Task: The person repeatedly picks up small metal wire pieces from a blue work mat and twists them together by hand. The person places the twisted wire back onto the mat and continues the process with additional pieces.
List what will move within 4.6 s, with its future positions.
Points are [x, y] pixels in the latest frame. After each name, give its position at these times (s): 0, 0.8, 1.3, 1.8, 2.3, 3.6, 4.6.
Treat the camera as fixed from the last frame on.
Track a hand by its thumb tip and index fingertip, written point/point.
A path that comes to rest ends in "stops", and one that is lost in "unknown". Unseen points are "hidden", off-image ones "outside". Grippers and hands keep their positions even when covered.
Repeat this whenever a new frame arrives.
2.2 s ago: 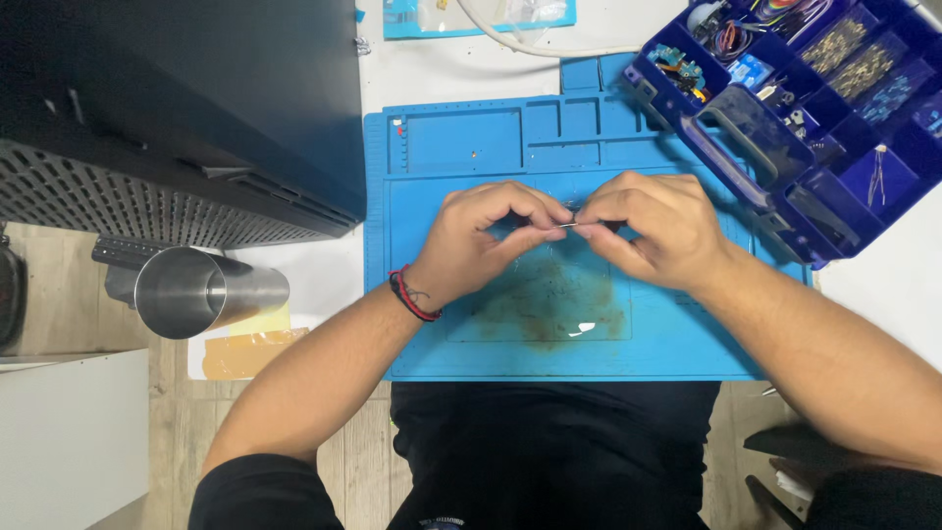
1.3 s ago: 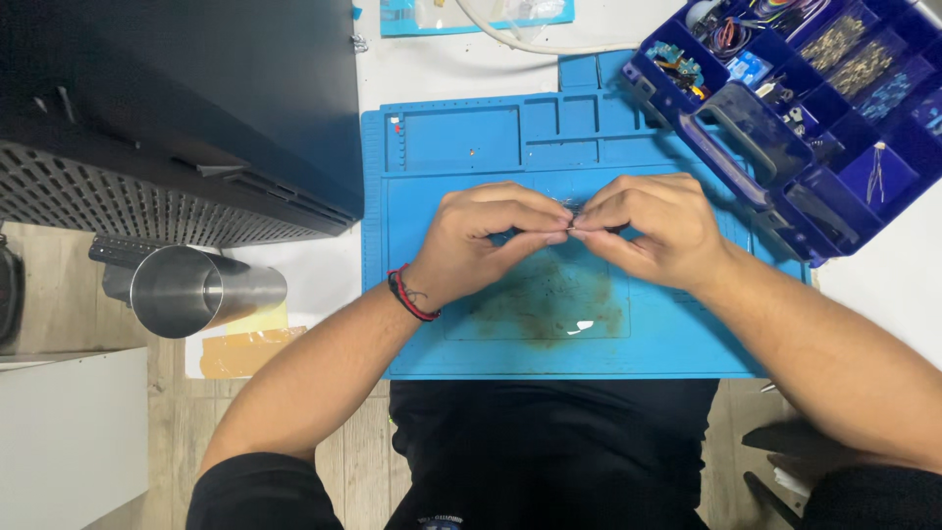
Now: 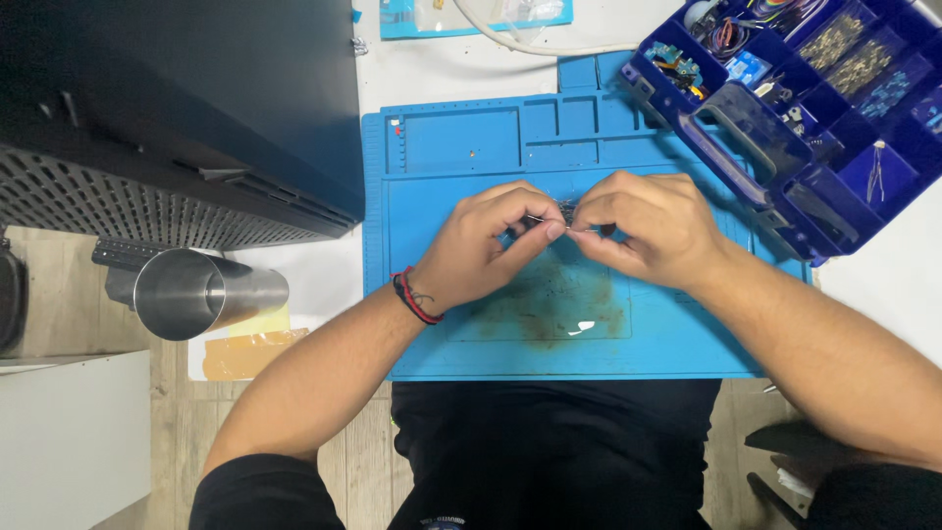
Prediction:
thin silver wire piece: [559, 225] [567, 217] [566, 206] hidden hidden hidden hidden
left hand: [556, 228]/[557, 227] [555, 217]/[559, 217] [554, 213]/[557, 198] [553, 208]/[552, 200] [555, 211]/[556, 200] [541, 235]/[544, 219] [555, 229]/[562, 227]
right hand: [569, 221]/[576, 229] [573, 205]/[578, 208] [595, 192]/[590, 203] outside unknown

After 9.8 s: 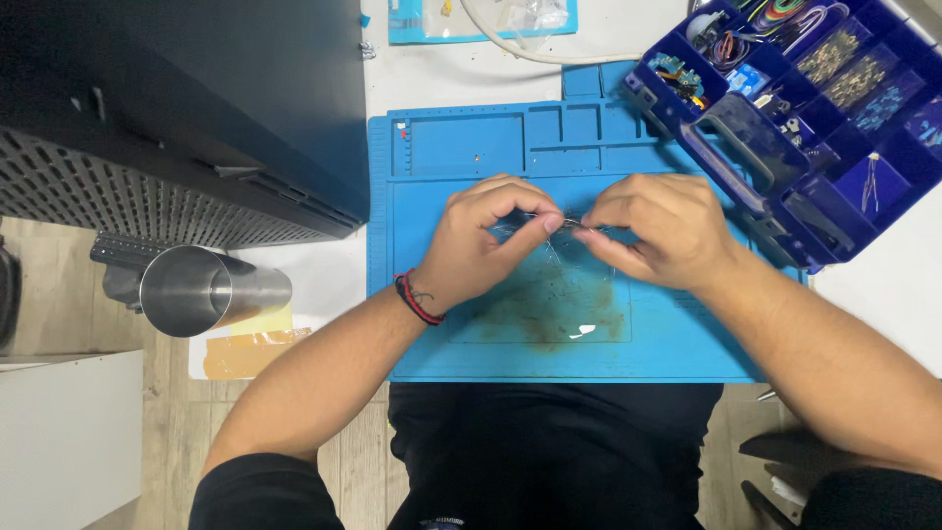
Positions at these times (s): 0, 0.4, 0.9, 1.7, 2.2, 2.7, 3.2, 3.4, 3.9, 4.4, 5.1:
thin silver wire piece: [565, 222] [572, 222] [566, 227] [577, 207] [911, 58] hidden hidden hidden hidden hidden hidden
left hand: [557, 217]/[556, 222] [555, 217]/[555, 222] [559, 220]/[556, 227] [545, 206]/[545, 209] [539, 192]/[537, 201] [545, 195]/[541, 204] [521, 188]/[546, 187] [506, 195]/[541, 180] [543, 221]/[548, 193] [532, 212]/[529, 209] [541, 202]/[537, 198]
right hand: [578, 222]/[584, 225] [584, 219]/[588, 223] [570, 223]/[573, 223] [613, 188]/[605, 207] outside outside [568, 252]/[566, 202] [551, 242]/[555, 212] [557, 210]/[559, 202] [569, 203]/[566, 203] [553, 202]/[555, 197]

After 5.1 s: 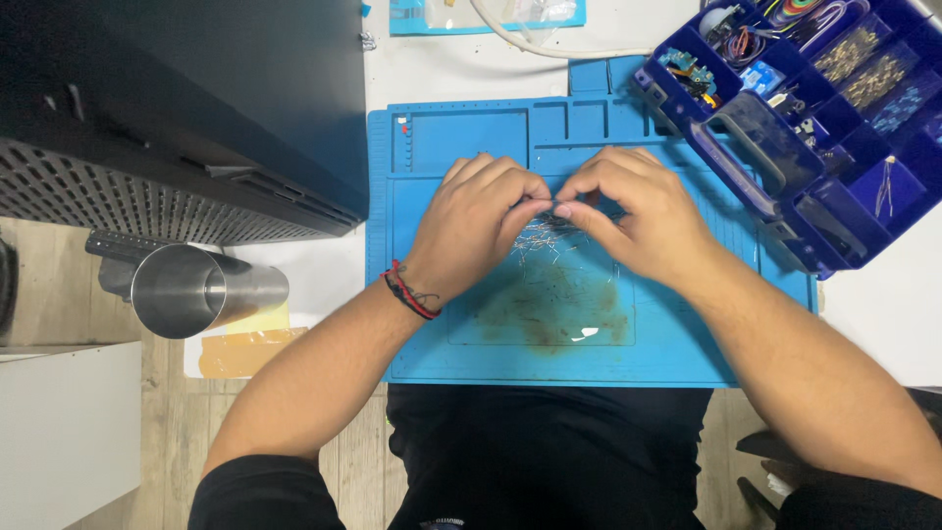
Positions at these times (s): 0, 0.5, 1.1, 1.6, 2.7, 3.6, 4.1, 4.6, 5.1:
short silver wire piece: [552, 209] [557, 207] [552, 206] [552, 209] [553, 217] [559, 186] hidden hidden hidden
left hand: [545, 203]/[541, 199] [547, 211]/[546, 206] [548, 210]/[545, 207] [548, 213]/[545, 210] [553, 206]/[551, 199] [530, 177]/[558, 175] [561, 212]/[563, 207] [567, 235]/[565, 209] [549, 243]/[552, 219]
right hand: [557, 203]/[559, 198] [565, 198]/[563, 200] [554, 203]/[556, 197] [555, 205]/[558, 203] [541, 221]/[562, 143] [541, 209]/[577, 141] [915, 30]/outside [917, 38]/outside [586, 240]/[583, 204]

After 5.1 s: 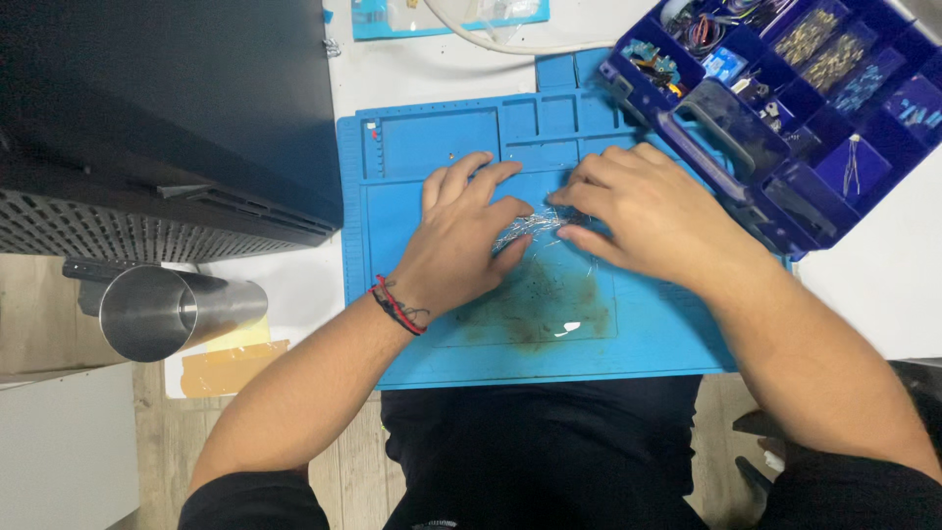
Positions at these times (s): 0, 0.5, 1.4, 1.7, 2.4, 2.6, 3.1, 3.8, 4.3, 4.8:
thin silver wire piece: hidden [537, 223] [539, 214] [542, 206] [909, 21] [904, 36] hidden hidden hidden hidden
left hand: [524, 241]/[526, 217] [525, 237]/[525, 222] [530, 220]/[531, 221] [529, 214]/[532, 212] [532, 207]/[529, 207] [534, 208]/[532, 208] [534, 212]/[532, 213] [470, 205]/[497, 186] [483, 193]/[484, 188] [489, 191]/[488, 187]
right hand: [561, 237]/[556, 201] [552, 223]/[563, 217] [548, 212]/[554, 209] [553, 204]/[563, 201] [919, 44]/[917, 81] [917, 61]/[913, 83] outside [559, 227]/[567, 188] [549, 211]/[560, 207] [549, 199]/[563, 200]

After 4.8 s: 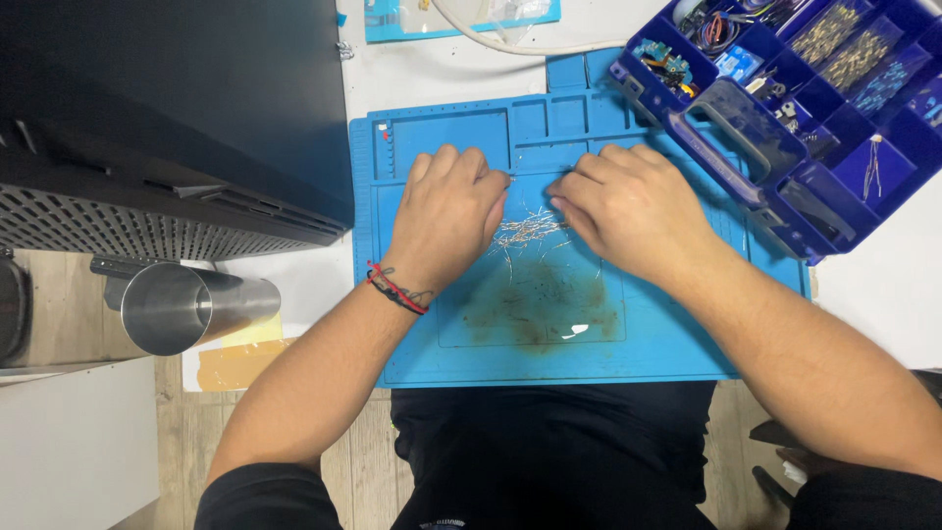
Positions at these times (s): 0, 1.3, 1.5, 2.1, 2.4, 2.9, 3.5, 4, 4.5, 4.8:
tiny silver wire clipping: [517, 174] [524, 172] [521, 177] [520, 178] [520, 178] [528, 175] [592, 164] hidden hidden hidden
left hand: [498, 191]/[497, 187] [492, 186]/[518, 178] [490, 187]/[516, 186] [497, 185]/[498, 200] [495, 184]/[509, 188] [520, 203]/[519, 166] [514, 196]/[513, 167] [519, 202]/[528, 194] [481, 216]/[514, 221] [474, 252]/[474, 220]
right hand: [559, 199]/[572, 201] [566, 191]/[574, 195] [565, 193]/[573, 196] [565, 192]/[573, 195] [565, 191]/[572, 193] [547, 215]/[546, 187] [579, 180]/[590, 146] outside [864, 44]/[877, 49] [551, 244]/[537, 199]

